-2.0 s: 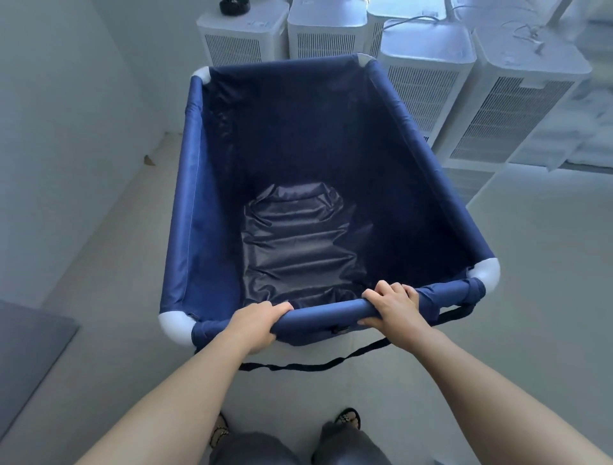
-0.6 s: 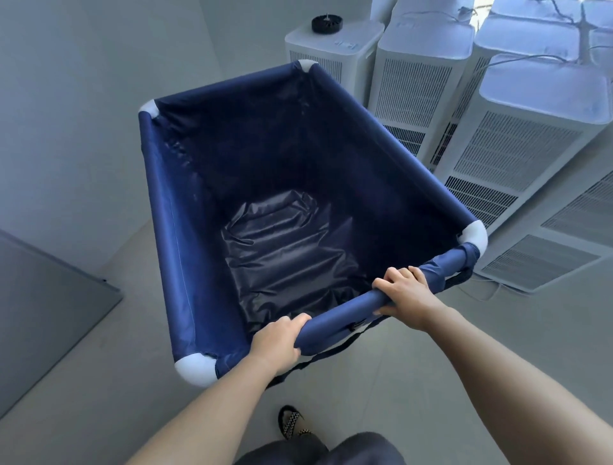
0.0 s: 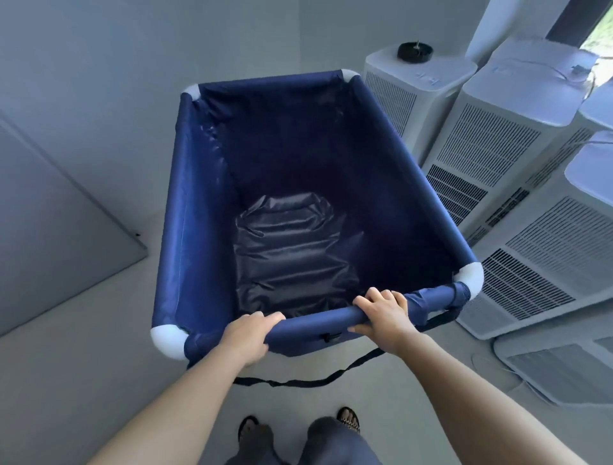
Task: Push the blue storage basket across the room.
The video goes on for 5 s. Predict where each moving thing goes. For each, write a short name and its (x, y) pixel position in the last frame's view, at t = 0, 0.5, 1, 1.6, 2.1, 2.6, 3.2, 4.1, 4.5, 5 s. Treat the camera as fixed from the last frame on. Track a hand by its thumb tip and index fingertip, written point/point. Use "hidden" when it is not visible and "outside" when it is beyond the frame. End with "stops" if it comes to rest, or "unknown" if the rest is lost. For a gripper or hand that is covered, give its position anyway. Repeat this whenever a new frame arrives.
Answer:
blue fabric storage basket cart: (299, 206) (285, 186) (264, 158) (252, 132) (243, 121) (218, 131) (217, 147) (171, 202) (131, 219) (109, 238)
left hand: (264, 336)/(282, 321) (267, 308)/(285, 291) (257, 265)/(274, 249) (243, 230)/(260, 218) (224, 213)/(243, 206) (189, 224)/(210, 216) (154, 240)/(179, 235) (79, 292)/(106, 293) (31, 305)/(58, 307) (1, 342)/(32, 340)
right hand: (346, 322)/(353, 304) (344, 286)/(349, 270) (328, 243)/(331, 229) (311, 213)/(314, 201) (293, 200)/(298, 191) (257, 216)/(268, 206) (226, 248)/(241, 239) (141, 327)/(165, 317) (81, 350)/(108, 341) (63, 382)/(94, 368)

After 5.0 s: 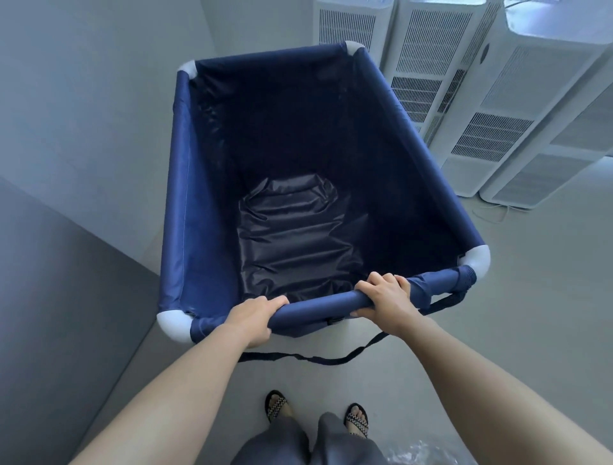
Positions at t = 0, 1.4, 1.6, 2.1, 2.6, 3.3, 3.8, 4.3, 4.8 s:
blue fabric storage basket cart: (302, 187) (290, 184) (280, 168) (255, 137) (242, 105) (230, 81) (223, 74) (224, 70) (227, 69)
left hand: (264, 322)/(285, 307) (289, 316)/(288, 292) (282, 295)/(278, 274) (267, 247)/(262, 232) (250, 207)/(248, 194) (224, 173)/(230, 165) (215, 164)/(222, 155) (204, 157)/(212, 150) (200, 151)/(207, 145)
right hand: (347, 308)/(353, 291) (362, 280)/(364, 263) (351, 262)/(353, 244) (328, 218)/(331, 203) (306, 182)/(308, 170) (286, 149)/(289, 141) (274, 147)/(280, 137) (263, 145)/(273, 136) (256, 146)/(268, 136)

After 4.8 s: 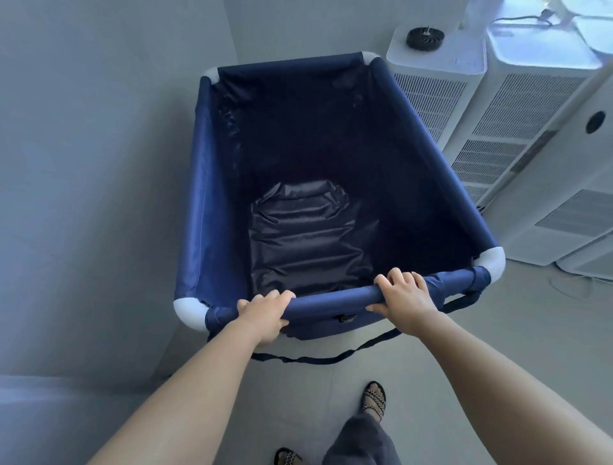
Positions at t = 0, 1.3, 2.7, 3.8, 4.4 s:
blue fabric storage basket cart: (321, 190) (307, 147) (297, 154) (266, 153) (267, 154)
left hand: (286, 312)/(292, 296) (277, 254)/(286, 241) (278, 277)/(272, 259) (234, 258)/(234, 245) (230, 264)/(228, 251)
right hand: (366, 301)/(377, 280) (356, 237)/(358, 224) (334, 264)/(339, 250) (291, 261)/(302, 248) (284, 267)/(291, 252)

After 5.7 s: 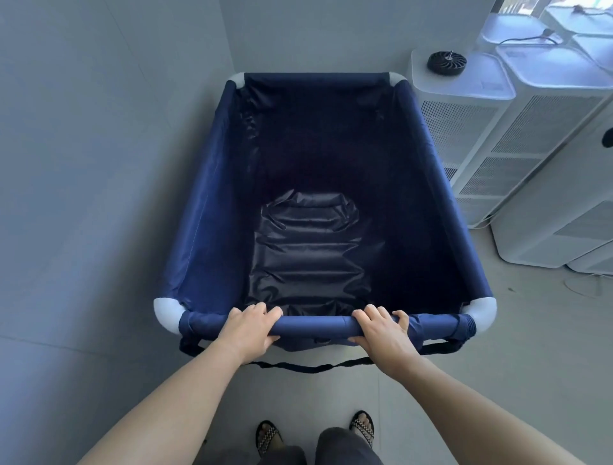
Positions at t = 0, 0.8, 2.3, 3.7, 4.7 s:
blue fabric storage basket cart: (321, 204) (298, 198) (304, 172) (306, 172) (300, 167)
left hand: (279, 328)/(276, 314) (256, 321)/(256, 303) (260, 281)/(269, 268) (258, 280)/(254, 259) (257, 262)/(257, 251)
right hand: (349, 331)/(353, 315) (336, 320)/(343, 304) (331, 284)/(343, 273) (330, 282)/(332, 267) (327, 272)/(334, 259)

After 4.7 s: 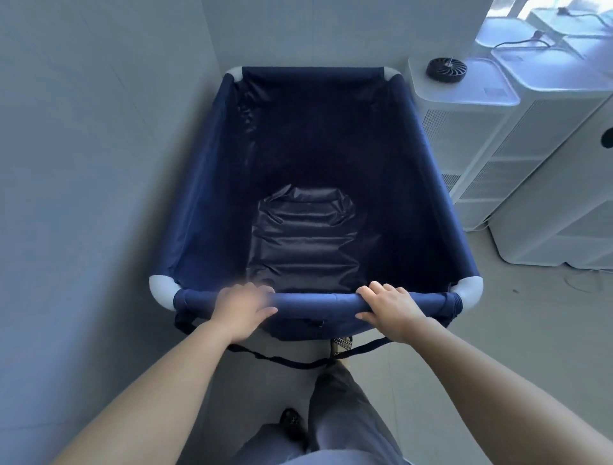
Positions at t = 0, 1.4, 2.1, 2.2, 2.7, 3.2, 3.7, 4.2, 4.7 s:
blue fabric storage basket cart: (314, 194) (320, 190) (327, 200) (326, 199) (326, 196) (325, 196) (325, 201) (329, 195) (335, 204)
left hand: (274, 302)/(271, 288) (274, 303)/(270, 289) (274, 288)/(267, 298) (271, 290)/(266, 297) (275, 284)/(263, 296) (278, 287)/(263, 296) (283, 294)/(265, 303) (280, 290)/(266, 292) (294, 299)/(284, 283)
right hand: (354, 309)/(358, 292) (350, 307)/(358, 294) (349, 308)/(358, 292) (350, 313)/(364, 299) (350, 315)/(367, 302) (349, 316)/(365, 301) (351, 321)/(368, 307) (347, 309)/(363, 295) (358, 305)/(363, 287)

